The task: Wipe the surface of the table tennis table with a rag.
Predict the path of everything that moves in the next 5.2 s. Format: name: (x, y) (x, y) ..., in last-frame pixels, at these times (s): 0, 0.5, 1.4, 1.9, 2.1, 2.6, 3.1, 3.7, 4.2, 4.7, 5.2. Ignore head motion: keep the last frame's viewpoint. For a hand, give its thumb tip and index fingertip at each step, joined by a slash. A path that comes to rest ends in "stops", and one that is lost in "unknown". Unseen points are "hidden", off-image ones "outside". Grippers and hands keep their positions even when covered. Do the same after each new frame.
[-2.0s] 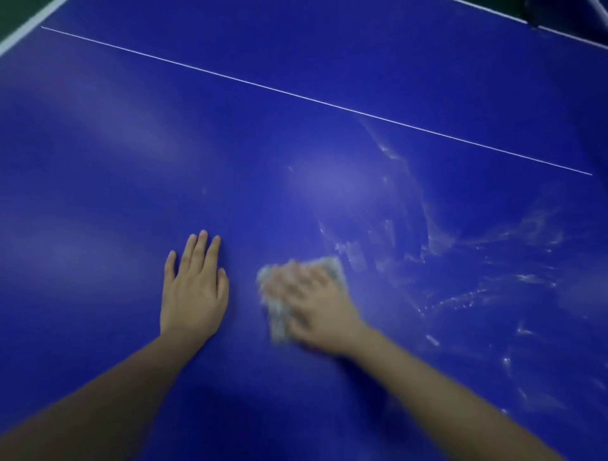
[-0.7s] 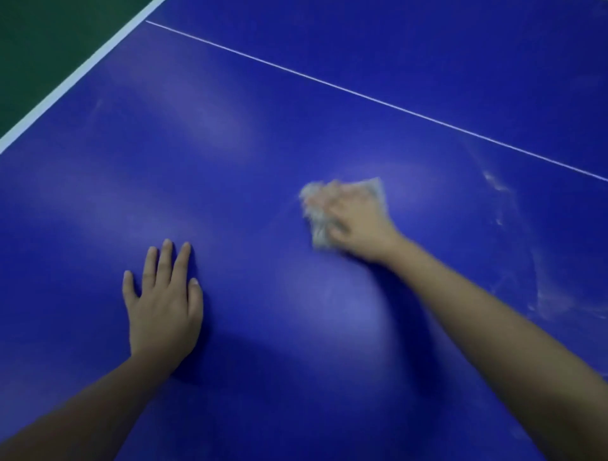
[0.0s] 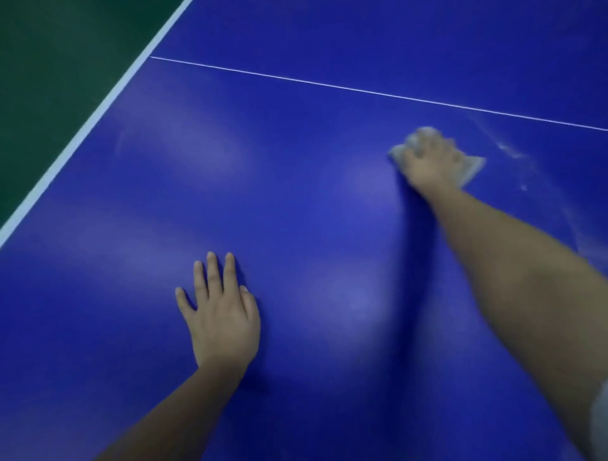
light gray rag: (435, 160) (312, 336) outside outside outside outside (525, 338) (585, 264) outside (567, 147) (469, 184)
left hand: (238, 289)/(224, 257) (239, 290)/(223, 258) (240, 291)/(226, 258) (241, 290)/(227, 258) (240, 288)/(227, 257) (250, 322)/(243, 300) (361, 316)/(354, 286) (420, 279)/(411, 246) (433, 280)/(410, 248) (427, 283)/(409, 251) (427, 279)/(408, 250)
right hand: (399, 153)/(406, 154) (302, 347)/(284, 316) outside outside outside outside/(343, 455) (507, 331)/(502, 289) (558, 255)/(577, 225) (592, 173)/(605, 153) (540, 141)/(545, 124) (453, 195)/(431, 173)

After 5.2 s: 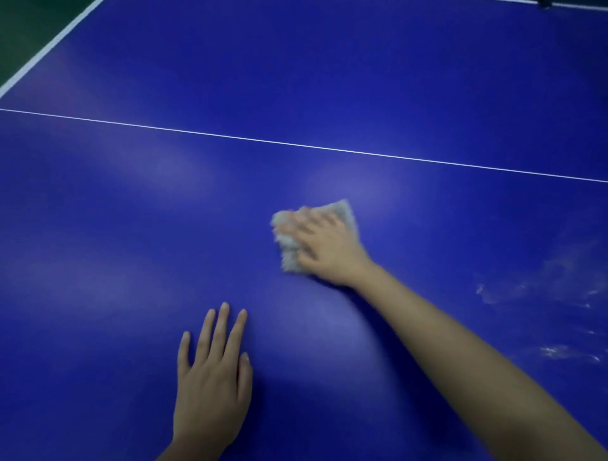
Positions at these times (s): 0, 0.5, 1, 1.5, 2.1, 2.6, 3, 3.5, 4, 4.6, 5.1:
light gray rag: (313, 235) (438, 358) (577, 337) outside outside outside outside outside outside outside outside
left hand: (242, 355)/(239, 316) (243, 354)/(238, 312) (239, 348)/(237, 310) (242, 352)/(239, 310) (242, 351)/(238, 307) (241, 352)/(238, 308) (240, 390)/(236, 344) outside/(414, 423) outside/(425, 423) (383, 426)/(361, 381) (401, 429)/(358, 384)
right hand: (293, 250)/(276, 225) (419, 363)/(408, 316) (545, 316)/(560, 289) outside outside outside outside outside outside/(557, 444) (607, 316)/outside (601, 223)/outside

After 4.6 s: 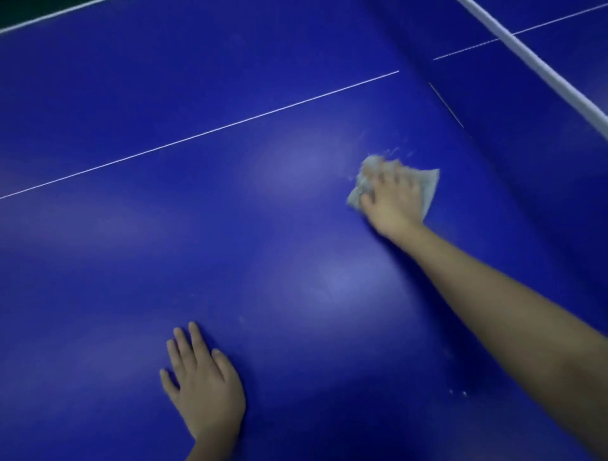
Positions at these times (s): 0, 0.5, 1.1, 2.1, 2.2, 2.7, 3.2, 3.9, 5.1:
light gray rag: (393, 190) (385, 119) (353, 106) (277, 361) outside outside (569, 359) (440, 241) (326, 116)
left hand: (212, 352)/(189, 328) (218, 348)/(195, 331) (219, 344)/(196, 311) (196, 385)/(187, 347) (202, 423)/(199, 376) (239, 440)/(221, 399) (207, 449)/(196, 401) (192, 378)/(181, 346) (192, 394)/(178, 359)
right hand: (368, 191)/(371, 166) (362, 118)/(372, 104) (332, 102)/(338, 93) (266, 377)/(242, 354) outside (434, 458)/(434, 391) (528, 342)/(548, 309) (419, 238)/(429, 207) (303, 121)/(308, 115)

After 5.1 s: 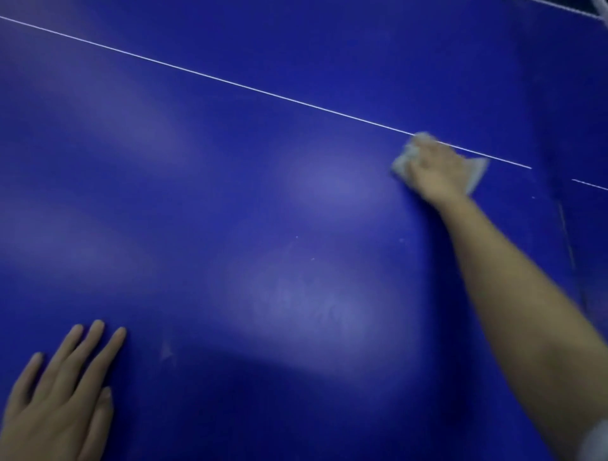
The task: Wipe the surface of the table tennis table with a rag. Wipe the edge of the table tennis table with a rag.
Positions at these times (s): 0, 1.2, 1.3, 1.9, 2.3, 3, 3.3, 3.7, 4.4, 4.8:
light gray rag: (438, 167) outside outside outside outside hidden hidden hidden outside outside
left hand: (105, 381)/(116, 326) (75, 439)/(106, 381) outside/(79, 449) outside outside unknown
right hand: (413, 157)/(417, 153) outside outside/(311, 458) outside outside unknown

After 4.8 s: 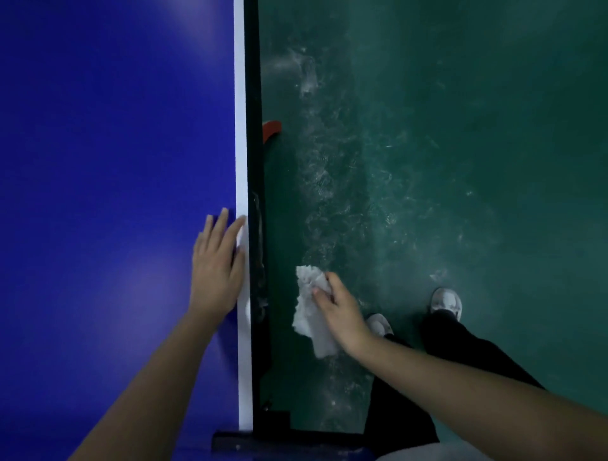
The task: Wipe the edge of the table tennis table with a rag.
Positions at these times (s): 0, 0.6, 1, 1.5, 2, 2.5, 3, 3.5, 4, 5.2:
light gray rag: (314, 310) (267, 217) (260, 275) (251, 75) (250, 145) (245, 22) (246, 26) (246, 30) outside outside
left hand: (238, 245)/(240, 217) (217, 229)/(213, 200) (219, 230)/(213, 203) (221, 231)/(215, 206) (221, 61)/(218, 39) (220, 53)/(219, 32) (220, 57)/(219, 39) (220, 57)/(220, 40) (214, 36)/(217, 36) outside
right hand: (313, 286)/(309, 283) (260, 216)/(268, 201) (246, 267)/(257, 244) (237, 72)/(256, 68) (240, 144)/(256, 118) outside (232, 15)/(255, 0) (233, 19)/(254, 2) outside outside

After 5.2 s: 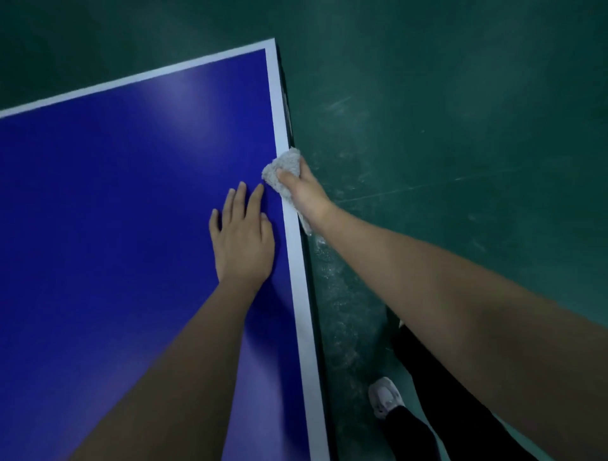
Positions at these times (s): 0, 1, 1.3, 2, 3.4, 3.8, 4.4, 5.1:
light gray rag: (287, 180) (277, 93) (286, 168) (280, 103) (252, 65) (161, 94) (181, 92) (106, 104)
left hand: (257, 214)/(253, 182) (255, 213)/(248, 186) (255, 212)/(246, 183) (223, 103)/(208, 95) (146, 91)/(119, 93) (135, 77)/(112, 92) (136, 78)/(115, 94) (125, 91)/(118, 98)
right hand: (277, 174)/(285, 155) (268, 81)/(278, 74) (272, 161)/(294, 134) (265, 83)/(276, 77) (246, 67)/(233, 70) (147, 91)/(139, 96) (167, 92)/(157, 102) (83, 103)/(81, 112)

